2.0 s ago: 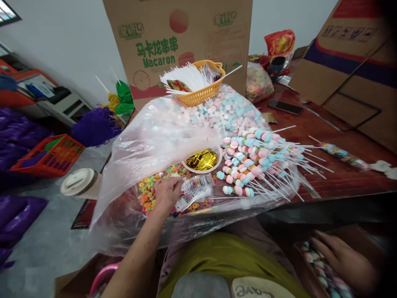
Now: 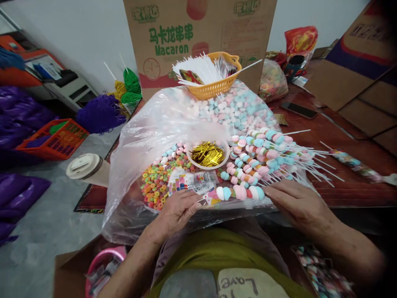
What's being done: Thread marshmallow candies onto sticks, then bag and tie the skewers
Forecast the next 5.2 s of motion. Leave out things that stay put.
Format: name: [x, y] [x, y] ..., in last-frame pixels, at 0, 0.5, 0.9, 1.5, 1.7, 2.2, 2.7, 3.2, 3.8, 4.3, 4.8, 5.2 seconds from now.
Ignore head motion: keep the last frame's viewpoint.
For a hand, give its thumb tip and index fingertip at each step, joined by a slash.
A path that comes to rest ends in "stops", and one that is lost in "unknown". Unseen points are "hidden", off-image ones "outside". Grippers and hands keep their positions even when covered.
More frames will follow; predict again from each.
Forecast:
pastel marshmallow skewer: [239, 193] [237, 204] [226, 212] [230, 217] [226, 214] [223, 213] [222, 213] [224, 207] [230, 216] [229, 214] [225, 210] [221, 212]
clear printed candy wrapper: [202, 200] [210, 211] [213, 216] [212, 221] [212, 223] [213, 214] [212, 216] [209, 206] [212, 218] [213, 214] [215, 211] [208, 218]
left hand: [198, 207]/[205, 202] [222, 225]/[219, 212] [241, 236]/[233, 205] unknown
right hand: [276, 196]/[262, 194] [264, 200]/[253, 203] [251, 209]/[247, 215] [258, 202]/[244, 204] [255, 208]/[243, 208] [248, 217]/[246, 218] [246, 216]/[242, 216] [260, 211]/[256, 216] [271, 223]/[260, 220] [268, 229]/[260, 226] [251, 213]/[251, 219] [242, 207]/[242, 210]

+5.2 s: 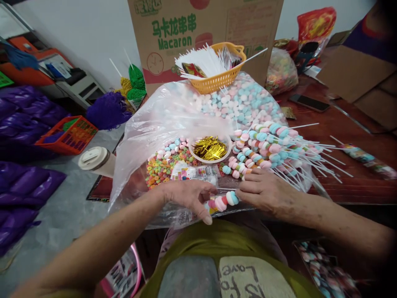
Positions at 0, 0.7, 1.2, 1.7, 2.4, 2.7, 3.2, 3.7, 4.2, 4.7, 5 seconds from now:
pastel marshmallow skewer: [221, 203] [219, 203] [221, 197] [217, 195] [218, 199] [214, 202] [210, 192] [209, 197] [208, 204] [209, 200] [211, 204]
clear printed candy wrapper: [208, 208] [213, 204] [207, 199] [202, 198] [203, 196] [196, 211] [198, 193] [197, 199] [200, 204] [196, 203] [198, 209]
left hand: [216, 230]/[226, 201] [229, 217]/[221, 209] [208, 210]/[208, 203] [211, 215]/[203, 205] [218, 218]/[210, 203] [228, 234]/[218, 212] [204, 209]/[203, 179] [204, 220]/[201, 207] [210, 228]/[209, 213] [206, 224]/[209, 207] [213, 231]/[213, 217]
right hand: [241, 198]/[241, 201] [238, 208]/[239, 212] [250, 194]/[243, 197] [247, 192]/[240, 197] [247, 210]/[246, 210] [233, 202]/[235, 203] [232, 191]/[232, 197] [237, 197]/[234, 198] [230, 206]/[231, 210] [232, 201]/[231, 203] [240, 210]/[236, 209]

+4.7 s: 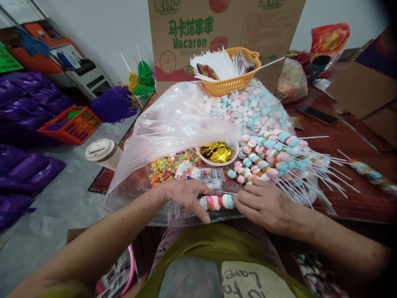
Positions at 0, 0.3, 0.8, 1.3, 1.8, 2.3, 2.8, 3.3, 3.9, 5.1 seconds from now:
pastel marshmallow skewer: [216, 202] [218, 206] [223, 197] [225, 203] [219, 206] [218, 209] [222, 197] [214, 202] [212, 195] [210, 196]
clear printed candy wrapper: [202, 204] [204, 210] [209, 197] [212, 207] [212, 206] [211, 210] [214, 198] [208, 203] [203, 195] [206, 196]
left hand: [213, 227]/[214, 209] [219, 234]/[218, 220] [215, 203]/[205, 194] [230, 238]/[211, 214] [234, 229]/[220, 217] [222, 240]/[223, 217] [210, 202]/[213, 197] [218, 226]/[222, 213] [203, 206]/[204, 196] [219, 208]/[213, 200]
right hand: [240, 205]/[239, 207] [250, 215]/[244, 213] [256, 202]/[252, 209] [255, 200]/[250, 202] [238, 212]/[239, 214] [236, 213]/[239, 216] [248, 197]/[248, 205] [241, 195]/[243, 202] [239, 192]/[243, 199] [230, 198]/[237, 207]

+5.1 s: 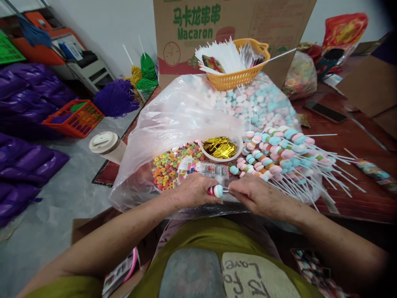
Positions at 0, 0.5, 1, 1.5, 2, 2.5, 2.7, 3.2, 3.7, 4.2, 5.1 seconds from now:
pastel marshmallow skewer: [212, 191] [211, 189] [212, 179] [201, 174] [197, 178] [197, 178] [195, 178] [193, 180] [193, 179] [192, 180] [188, 181]
clear printed candy wrapper: [208, 191] [203, 189] [204, 177] [193, 165] [191, 170] [190, 171] [189, 172] [187, 174] [185, 172] [183, 174] [181, 176]
left hand: [221, 202]/[215, 195] [209, 199]/[211, 191] [210, 184]/[207, 180] [198, 180]/[200, 178] [194, 183]/[197, 184] [196, 182]/[197, 184] [193, 183]/[195, 184] [190, 184]/[193, 187] [192, 186]/[192, 191] [190, 186]/[191, 191] [186, 187]/[186, 193]
right hand: [233, 193]/[239, 203] [236, 190]/[241, 199] [235, 187]/[237, 195] [216, 195]/[216, 204] [212, 196]/[212, 205] [214, 195]/[213, 202] [212, 196]/[211, 203] [208, 197]/[204, 194] [211, 197]/[196, 186] [209, 196]/[195, 184] [200, 199]/[191, 189]

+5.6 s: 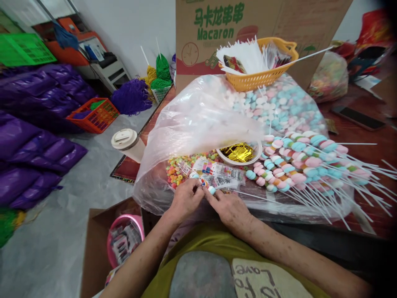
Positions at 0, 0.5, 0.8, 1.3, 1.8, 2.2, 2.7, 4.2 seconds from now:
pastel marshmallow skewer: [203, 183] [203, 182] [204, 180] [207, 174] [208, 174] [212, 175] [210, 174] [230, 198]
clear printed candy wrapper: [195, 176] [195, 175] [198, 174] [203, 169] [204, 168] [205, 170] [201, 172] [230, 202]
left hand: [200, 188]/[201, 191] [199, 187]/[199, 192] [205, 193]/[205, 199] [204, 181]/[204, 183] [207, 179]/[206, 182] [211, 183]/[213, 187] [216, 186]/[219, 191] [238, 179]/[236, 184]
right hand: [217, 201]/[203, 189] [216, 200]/[202, 188] [218, 196]/[206, 184] [220, 191]/[208, 175] [224, 197]/[222, 199] [226, 193]/[224, 195] [226, 189]/[223, 191] [243, 189]/[239, 190]

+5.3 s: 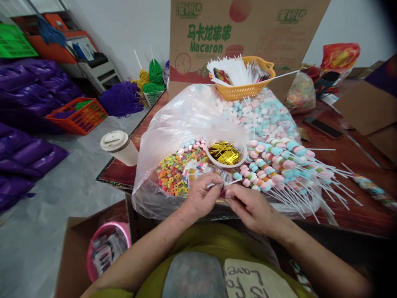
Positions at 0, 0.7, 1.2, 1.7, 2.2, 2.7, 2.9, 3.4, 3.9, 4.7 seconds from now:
pastel marshmallow skewer: [211, 190] [207, 203] [217, 209] [214, 210] [217, 213] [216, 198] [215, 196] [214, 202] [215, 198] [214, 198]
clear printed candy wrapper: [210, 192] [205, 206] [216, 211] [212, 211] [216, 214] [218, 197] [218, 195] [215, 201] [215, 198] [216, 197]
left hand: [221, 186]/[223, 190] [215, 182]/[210, 188] [225, 193]/[224, 200] [222, 188]/[219, 195] [222, 198]/[222, 210] [222, 205]/[223, 202] [219, 204]/[222, 196] [220, 208]/[223, 200] [220, 208]/[222, 200] [224, 189]/[221, 192]
right hand: [230, 202]/[229, 206] [217, 199]/[215, 195] [233, 201]/[235, 207] [227, 202]/[226, 202] [232, 203]/[235, 208] [240, 193]/[240, 197] [236, 194]/[233, 189] [232, 210]/[229, 215] [233, 199]/[228, 199] [224, 207]/[227, 211]

